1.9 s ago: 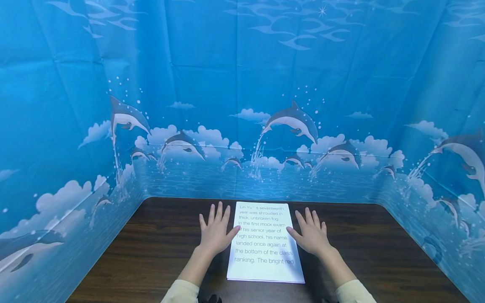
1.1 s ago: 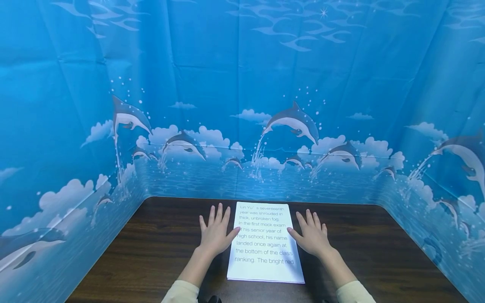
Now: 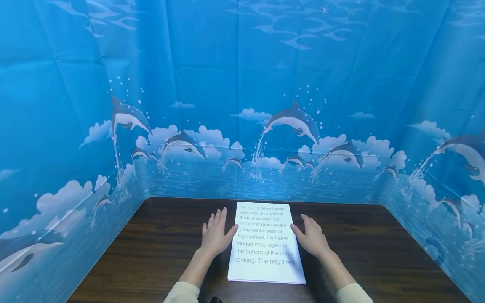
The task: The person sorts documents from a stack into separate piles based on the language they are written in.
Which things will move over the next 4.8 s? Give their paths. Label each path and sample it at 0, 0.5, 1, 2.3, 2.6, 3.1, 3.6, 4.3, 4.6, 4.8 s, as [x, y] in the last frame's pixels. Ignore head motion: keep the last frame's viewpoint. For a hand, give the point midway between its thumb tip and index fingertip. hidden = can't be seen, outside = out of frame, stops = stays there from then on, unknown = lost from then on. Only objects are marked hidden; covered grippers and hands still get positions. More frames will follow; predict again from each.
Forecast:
right hand: [293, 221] [295, 223] [296, 225] [300, 233] [300, 232] [298, 231] stops

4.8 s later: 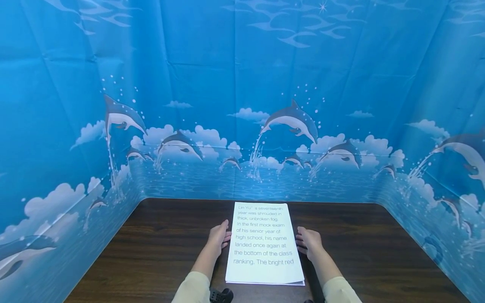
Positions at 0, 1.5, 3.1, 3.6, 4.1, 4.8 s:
white sheet with printed English text: [263, 240] [264, 240] [265, 240] [265, 238] [264, 236] [258, 230]
left hand: [222, 223] [229, 235] [226, 240] [226, 240] [224, 238] [218, 233]
right hand: [296, 230] [285, 237] [293, 241] [293, 238] [292, 236] [286, 232]

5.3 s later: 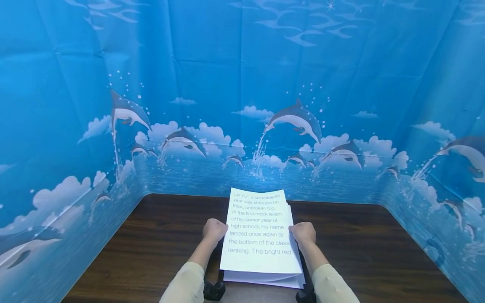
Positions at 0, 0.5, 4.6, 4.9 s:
white sheet with printed English text: [260, 228] [260, 226] [190, 240] [190, 240]
left hand: [220, 230] [220, 228] [145, 242] [146, 243]

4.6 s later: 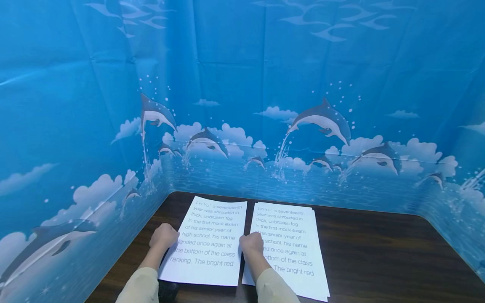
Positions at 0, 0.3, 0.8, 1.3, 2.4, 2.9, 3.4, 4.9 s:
left hand: [168, 238] [170, 239] [171, 240] [172, 240] [167, 240] [182, 226] unknown

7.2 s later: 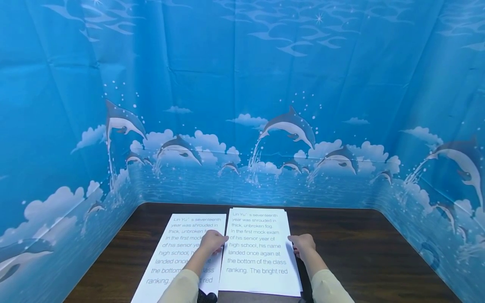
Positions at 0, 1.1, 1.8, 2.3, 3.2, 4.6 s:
white sheet with printed English text: [258, 248] [261, 249] [262, 250] [261, 250] [259, 246] [243, 243]
left hand: [220, 240] [224, 243] [226, 244] [224, 244] [222, 242] [205, 238]

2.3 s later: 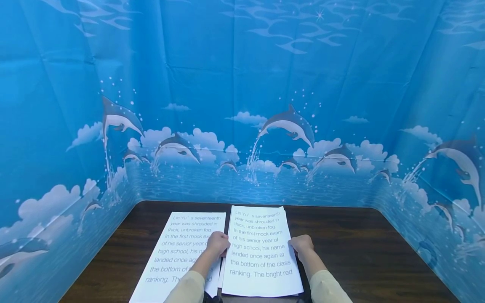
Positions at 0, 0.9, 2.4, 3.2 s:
white sheet with printed English text: [260, 248] [258, 245] [242, 241] [227, 241]
left hand: [223, 243] [220, 241] [204, 237] [188, 238]
right hand: [286, 244] [286, 241] [271, 238] [256, 236]

